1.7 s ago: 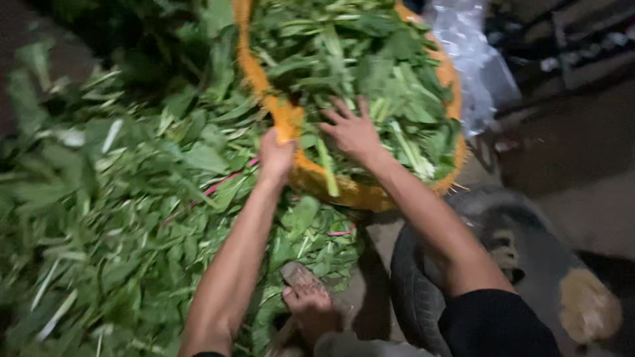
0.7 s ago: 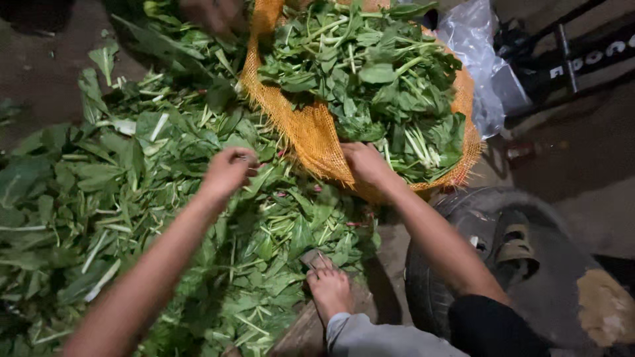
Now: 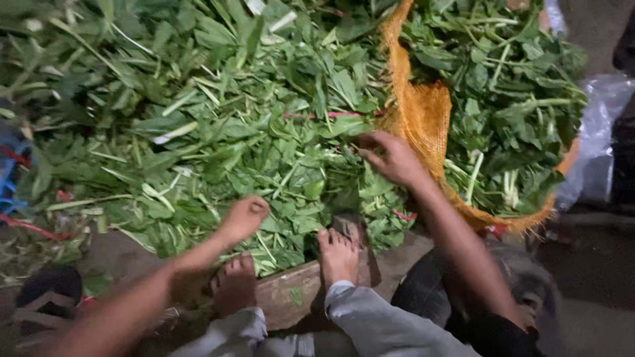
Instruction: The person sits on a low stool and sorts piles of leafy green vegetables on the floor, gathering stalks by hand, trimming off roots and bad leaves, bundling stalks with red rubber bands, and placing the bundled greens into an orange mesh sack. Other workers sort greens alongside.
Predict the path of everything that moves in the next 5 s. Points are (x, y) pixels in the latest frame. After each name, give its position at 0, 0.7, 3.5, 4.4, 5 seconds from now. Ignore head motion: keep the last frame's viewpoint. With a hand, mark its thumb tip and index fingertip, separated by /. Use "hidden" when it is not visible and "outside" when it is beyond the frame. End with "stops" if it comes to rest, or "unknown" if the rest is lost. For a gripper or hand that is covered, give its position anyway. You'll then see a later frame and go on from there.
pile of loose leafy greens: (203, 124) (203, 124) (217, 110) (222, 100) (248, 131)
pink plastic tie string: (327, 115) (327, 115) (327, 115) (350, 157) (367, 186)
left hand: (265, 215)/(265, 213) (252, 225)/(249, 218) (213, 163)/(215, 165) (135, 148)/(114, 131) (279, 158)/(280, 140)
right hand: (361, 155)/(362, 141) (320, 191)/(316, 161) (350, 155)/(336, 155) (357, 170)/(349, 175) (405, 232)/(404, 234)

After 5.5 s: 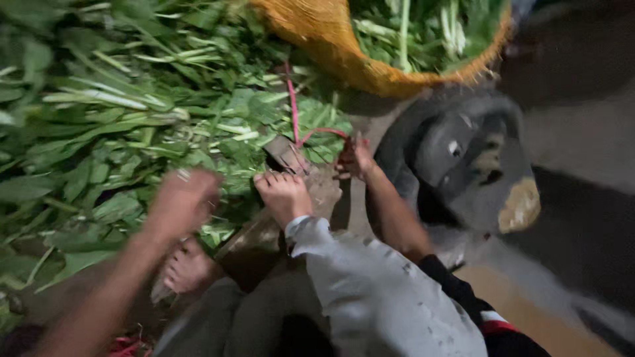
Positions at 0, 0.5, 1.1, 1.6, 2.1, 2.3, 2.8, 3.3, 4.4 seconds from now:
pile of loose leafy greens: (129, 109) (48, 96) outside outside outside outside outside outside outside
pink plastic tie string: (303, 137) (204, 82) (187, 125) (225, 167) (261, 104) (309, 118) stops
handful of loose green leaves: hidden hidden hidden hidden hidden hidden hidden (115, 99) (182, 90)
left hand: (206, 200)/(211, 193) (244, 178)/(256, 165) (84, 206)/(83, 182) (81, 270)/(88, 230) (204, 190)/(195, 168) (193, 190)/(182, 169) (183, 132)/(174, 118) (108, 138)/(68, 128) (131, 151)/(76, 125)
right hand: (356, 127)/(337, 142) (217, 80)/(228, 57) (111, 197)/(109, 198) (275, 126)/(261, 118) (286, 122)/(288, 112) (186, 108)/(182, 85) (160, 123)/(162, 94) (166, 128)/(168, 118) (242, 93)/(240, 80)

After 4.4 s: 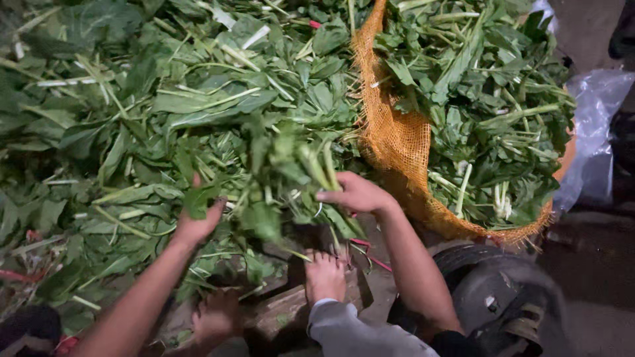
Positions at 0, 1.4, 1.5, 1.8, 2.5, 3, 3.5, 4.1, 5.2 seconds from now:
pile of loose leafy greens: (189, 124) (201, 122) (195, 119) (201, 106) (191, 104) (182, 139) (170, 139) stops
pink plastic tie string: hidden (302, 146) (302, 146) (304, 135) (312, 103) stops
bunch of greens with a pale bulb base: hidden hidden hidden hidden hidden (176, 151) (182, 144) (277, 223) (320, 200)
left hand: (221, 204)/(197, 173) (168, 195)/(162, 156) (165, 191)/(159, 156) (163, 186)/(160, 153) (171, 182)/(167, 153) (153, 231)/(152, 212) (182, 161)/(167, 149) (256, 194)/(250, 201) (146, 166)/(131, 149)
right hand: (324, 196)/(326, 187) (286, 170)/(281, 171) (329, 158)/(321, 160) (335, 113)/(336, 116) (165, 173)/(171, 132) (272, 250)/(270, 232) (263, 204)/(271, 181) (263, 215)/(265, 212) (302, 204)/(306, 197)

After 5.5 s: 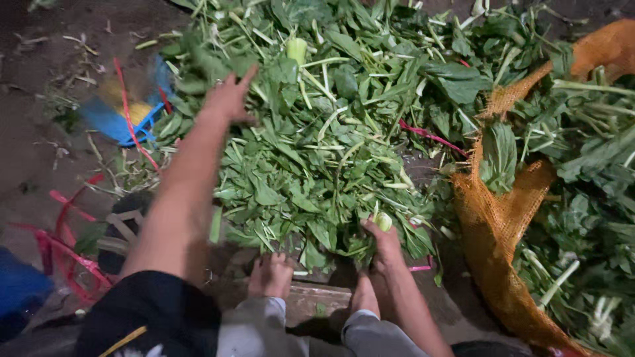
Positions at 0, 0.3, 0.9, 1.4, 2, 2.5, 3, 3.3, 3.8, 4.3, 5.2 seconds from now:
pile of loose leafy greens: (313, 124) (314, 122) (307, 123) (308, 132) (296, 143) (296, 143) (296, 143) (296, 143) (296, 143) (296, 143) (308, 130)
bunch of greens with a pale bulb base: (379, 226) (372, 216) (409, 222) (474, 219) (381, 228) (420, 248) (464, 232) (366, 235) (365, 233) (343, 209) (407, 225)
left hand: (255, 121)/(254, 65) (261, 119)/(253, 103) (334, 221)/(340, 205) (297, 181)/(295, 162) (338, 171)/(334, 159) (395, 232)/(401, 223) (292, 207)/(290, 205) (296, 206)/(287, 205) (353, 236)/(353, 232) (325, 212)/(327, 201) (305, 84)/(263, 57)
right hand: (365, 223)/(368, 221) (360, 214)/(360, 212) (399, 213)/(397, 210) (454, 202)/(461, 203) (367, 224)/(370, 211) (392, 235)/(414, 231) (434, 220)/(450, 212) (346, 237)/(355, 223) (347, 240)/(355, 221) (332, 209)/(339, 200) (396, 216)/(401, 215)

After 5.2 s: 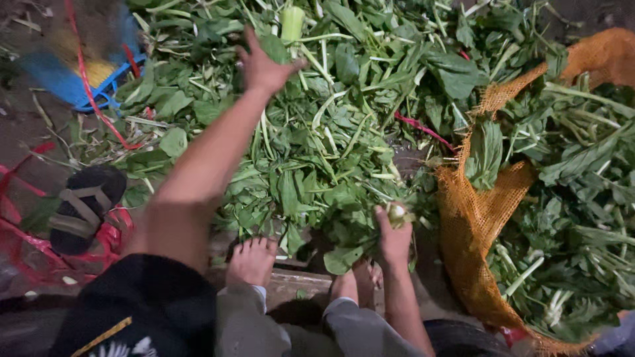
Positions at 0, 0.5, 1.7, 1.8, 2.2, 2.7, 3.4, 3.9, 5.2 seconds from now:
pile of loose leafy greens: (298, 114) (287, 106) (288, 104) (280, 105) (293, 113) (285, 117) stops
bunch of greens with a pale bulb base: (389, 218) (367, 201) (394, 247) (392, 243) (382, 240) (382, 216) (362, 226) (399, 224) (465, 245)
broad green leaf: hidden hidden hidden hidden hidden hidden (292, 155) (250, 127) (319, 206)
left hand: (296, 62)/(251, 24) (333, 167)/(339, 152) (313, 96)/(303, 76) (325, 117)/(315, 81) (342, 170)/(354, 154) (321, 259)/(342, 232) (268, 140)/(280, 126) (249, 142)/(251, 118) (305, 217)/(311, 186)
right hand: (379, 209)/(384, 208) (360, 198)/(366, 195) (385, 239)/(390, 234) (383, 235)/(388, 229) (372, 232)/(383, 221) (370, 206)/(371, 203) (355, 222)/(362, 218) (389, 220)/(404, 201) (447, 242)/(456, 234)

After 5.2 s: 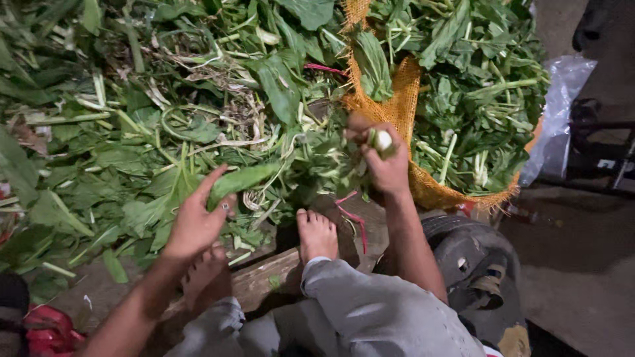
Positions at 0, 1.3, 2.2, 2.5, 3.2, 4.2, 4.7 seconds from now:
pile of loose leafy greens: (164, 119) (164, 119) (164, 119) (164, 119) (164, 119) (164, 119) (145, 120)
bunch of greens with a pale bulb base: (377, 146) (483, 107) stops
clump of pale roots and scraps: (253, 127) (253, 127) (246, 150) (144, 135) (135, 204) (187, 199) outside
left hand: (233, 198)/(224, 166) (183, 152)/(123, 106) (164, 140)/(170, 96) (130, 118)/(164, 113) (99, 162)/(106, 144) (142, 164)/(163, 154) outside
right hand: (367, 153)/(370, 141) (278, 117)/(269, 88) (260, 141)/(248, 125) (171, 147)/(155, 121) (238, 76)/(236, 59) (225, 192)/(203, 171) (197, 121)/(204, 89)

